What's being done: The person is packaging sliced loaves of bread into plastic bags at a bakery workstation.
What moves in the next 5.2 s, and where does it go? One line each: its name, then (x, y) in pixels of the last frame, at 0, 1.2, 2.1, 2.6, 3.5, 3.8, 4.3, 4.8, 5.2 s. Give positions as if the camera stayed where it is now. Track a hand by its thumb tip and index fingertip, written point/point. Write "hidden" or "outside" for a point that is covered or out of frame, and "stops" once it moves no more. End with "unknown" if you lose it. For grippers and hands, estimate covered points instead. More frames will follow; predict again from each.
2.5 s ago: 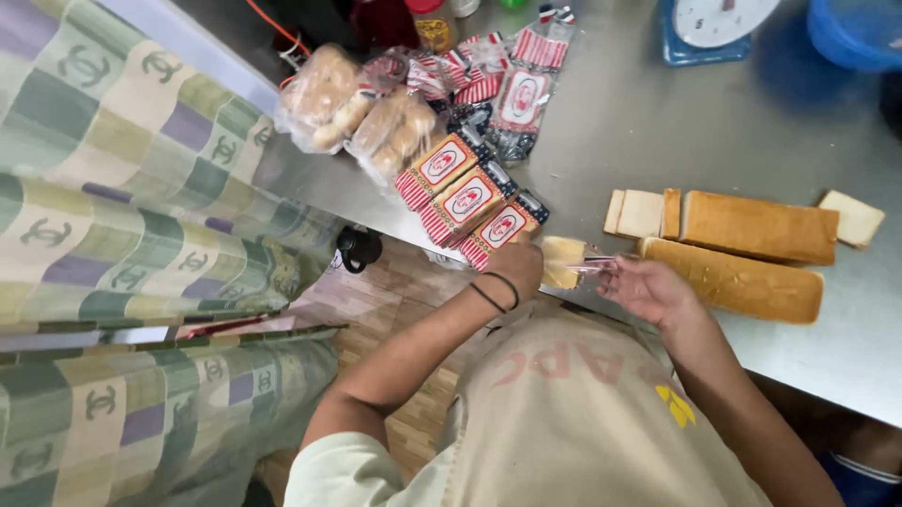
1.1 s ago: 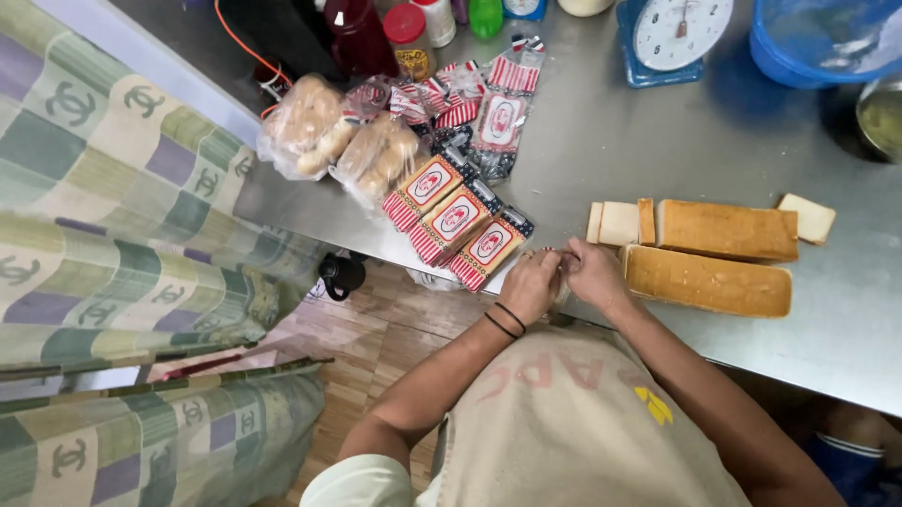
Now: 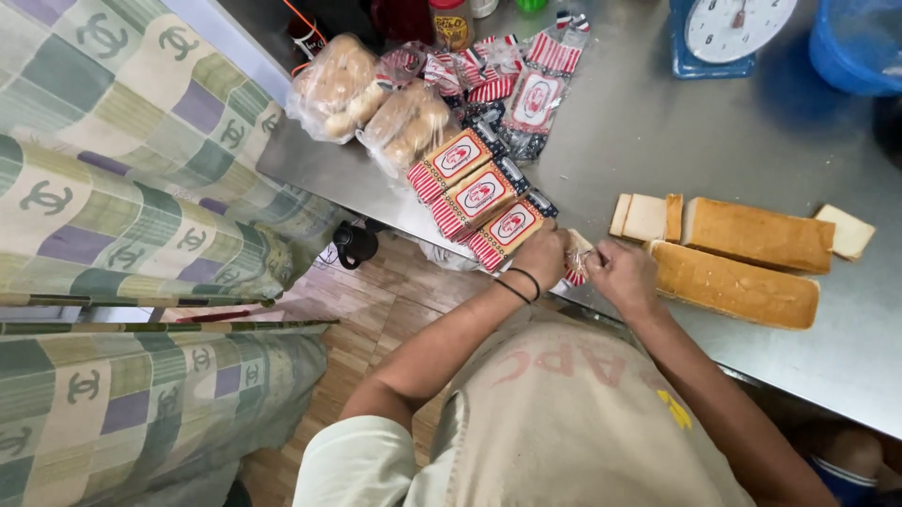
bagged sliced loaf: (576, 259) (583, 257) (576, 258) (567, 254) (556, 271) (565, 294) (600, 179) (641, 43) (641, 43)
stars-and-stripes plastic bread bag: (538, 96) (538, 96) (538, 96) (538, 96) (538, 96) (538, 96) (538, 96) (538, 96) (470, 58)
left hand: (562, 261)/(565, 250) (583, 252)/(588, 249) (573, 249)/(574, 249) (572, 247)/(577, 245) (559, 279)/(557, 260) (551, 326)/(575, 301) (487, 213)/(492, 182) (423, 193)/(398, 195) (430, 200)/(431, 202)
right hand: (592, 256)/(604, 264) (589, 246)/(588, 246) (580, 254)/(585, 225) (577, 252)/(578, 254) (584, 284)/(585, 286) (600, 292)/(578, 298) (616, 196)/(613, 195) (599, 107)/(605, 93) (492, 84)/(506, 60)

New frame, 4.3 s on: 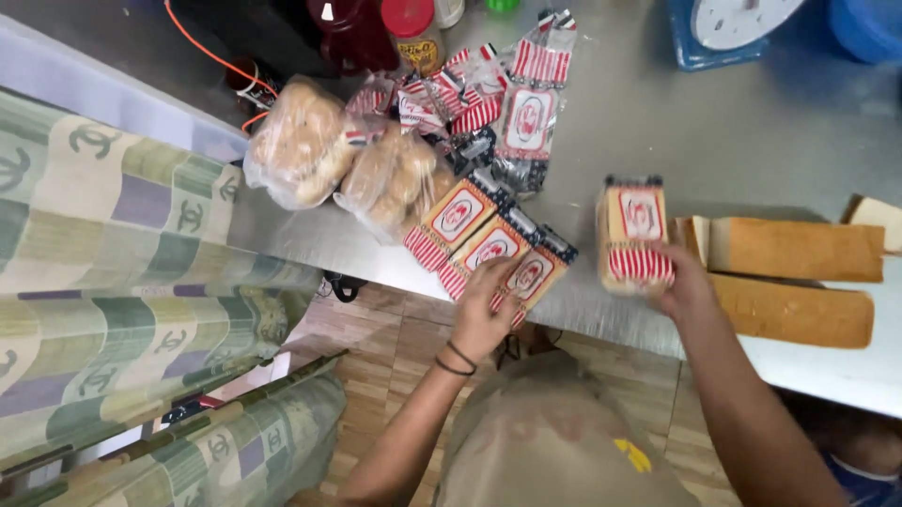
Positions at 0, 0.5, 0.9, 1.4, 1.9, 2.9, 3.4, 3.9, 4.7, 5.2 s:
bagged sliced loaf: (634, 235) (646, 48) (646, 48) (646, 48) (646, 48) (630, 7) (631, 56) (608, 79) stops
stack of bagged loaves: (489, 246) (489, 246) (484, 253) (493, 253) (550, 174) (535, 65) (543, 66) (551, 58) stops
clear bag of round buns: (300, 144) (300, 144) (300, 144) (300, 144) (300, 144) (300, 144) (300, 144) (300, 144) (300, 144) (319, 142)
stars-and-stripes plastic bread bag: (531, 115) (531, 115) (448, 89) (459, 66) (459, 66) (459, 66) (459, 66) (461, 61) (538, 180) (549, 192)
left hand: (514, 296)/(514, 263) (430, 267)/(400, 268) (437, 266)/(436, 262) (415, 234)/(434, 237) (483, 170)/(483, 188) (518, 127)/(500, 145) (514, 82)/(483, 90) (485, 88)/(458, 91) (514, 218)/(512, 197) (289, 164)/(289, 180)
right hand: (652, 244)/(643, 236) (602, 119)/(607, 103) (474, 105)/(484, 73) (545, 281)/(562, 283) (574, 198)/(598, 184) (600, 18)/outside (631, 75)/(650, 32) (620, 90)/(632, 58) (549, 190)/(559, 186) (414, 192)/(449, 169)

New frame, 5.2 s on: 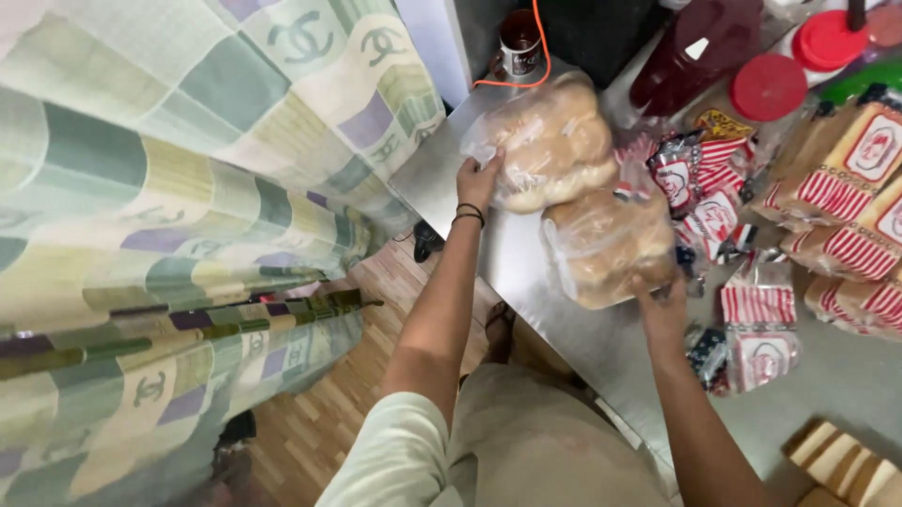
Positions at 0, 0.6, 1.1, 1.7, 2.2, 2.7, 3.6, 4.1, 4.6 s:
clear bag of round buns: (543, 144) (450, 162) (436, 148) (438, 158) stops
clear bag of bread rolls: (610, 244) (545, 206) (543, 199) stops
stars-and-stripes plastic bread bag: (709, 225) (709, 225) (663, 248) (645, 368) outside outside outside outside outside
left hand: (506, 152)/(482, 157) (414, 184)/(405, 193) (405, 182)/(395, 184) (605, 348)/(624, 348) (604, 410)/(607, 405) (625, 475)/(609, 477) (493, 412)/(496, 413) outside/(612, 505) outside
right hand: (631, 270)/(671, 264) (551, 229)/(600, 213) (657, 293)/(673, 282) (682, 392)/(682, 385) outside outside outside/(612, 503) outside outside

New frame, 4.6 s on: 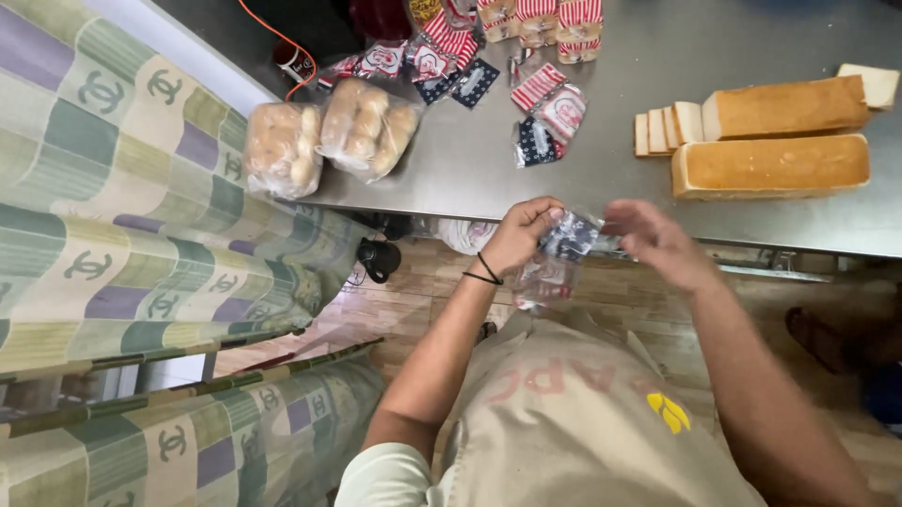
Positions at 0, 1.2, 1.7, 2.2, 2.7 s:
stars-and-stripes plastic bread bag: (558, 256) (519, 237) (508, 204) (526, 259) (531, 247)
left hand: (560, 208)/(573, 211) (437, 170)/(443, 172) (551, 275)/(551, 226) (505, 224)/(511, 229) (527, 235)/(524, 248)
right hand: (615, 241)/(610, 216) (629, 277)/(629, 284) (567, 218)/(576, 192) (540, 239)/(538, 231) (536, 250)/(540, 254)

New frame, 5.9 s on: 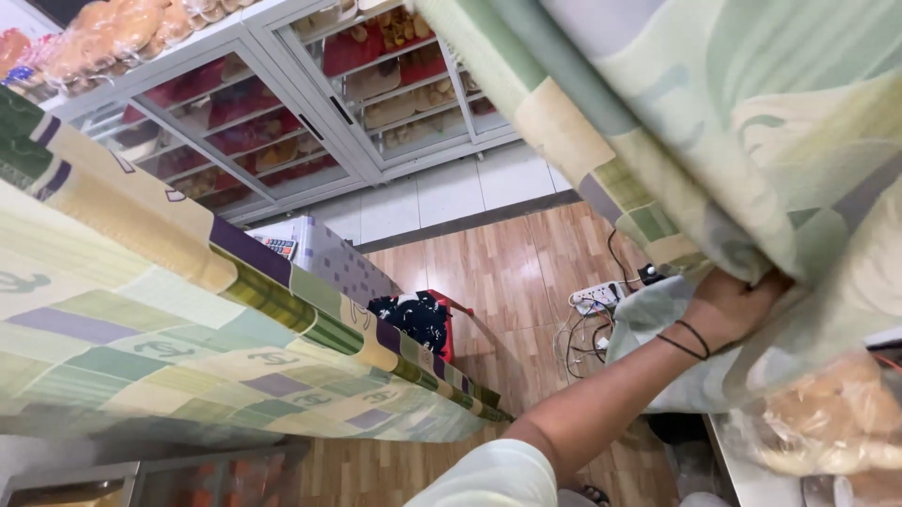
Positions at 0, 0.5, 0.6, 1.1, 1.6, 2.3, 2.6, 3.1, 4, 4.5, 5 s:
left hand: (788, 271)/(790, 270) (724, 249)/(727, 268) (705, 258)/(713, 265) (688, 493)/(680, 478) outside outside outside outside outside outside outside

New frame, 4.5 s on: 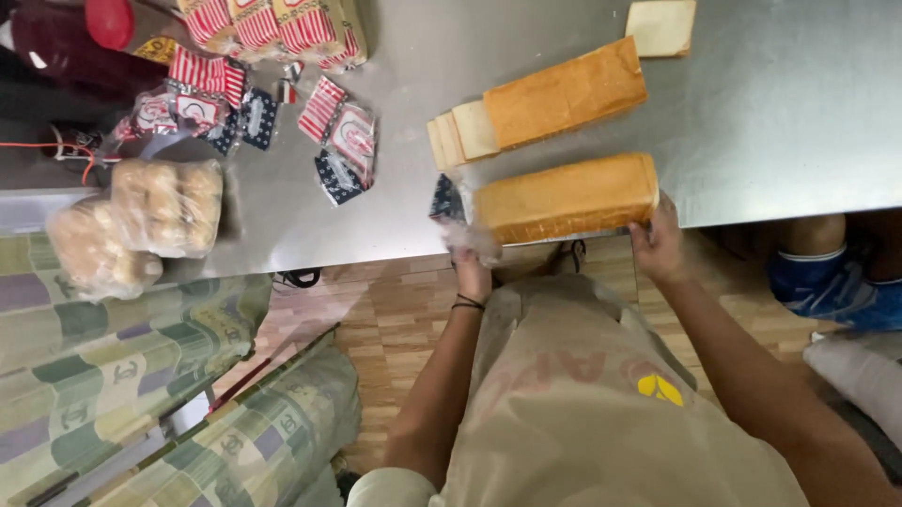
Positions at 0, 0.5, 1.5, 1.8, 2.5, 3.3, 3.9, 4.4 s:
stars-and-stripes plastic bread bag: (459, 218) (456, 173) (527, 268) (521, 247) (469, 164) (568, 142) (578, 189) (582, 236)
long golden sliced loaf: (567, 199) (572, 180) (564, 206) (534, 206) (554, 188) (559, 197) (558, 190) (568, 201)
left hand: (479, 239)/(478, 230) (486, 197)/(483, 190) (515, 262)/(504, 217) (509, 238)/(479, 180) (443, 196)/(415, 168) (551, 194)/(542, 141) (519, 243)/(509, 222) (536, 275)/(504, 212)
right hand: (631, 218)/(644, 184) (623, 185)/(653, 152) (620, 211)/(620, 200) (565, 190)/(556, 188) (572, 212)/(620, 152) (557, 216)/(633, 148) (586, 229)/(610, 223) (592, 256)/(603, 252)

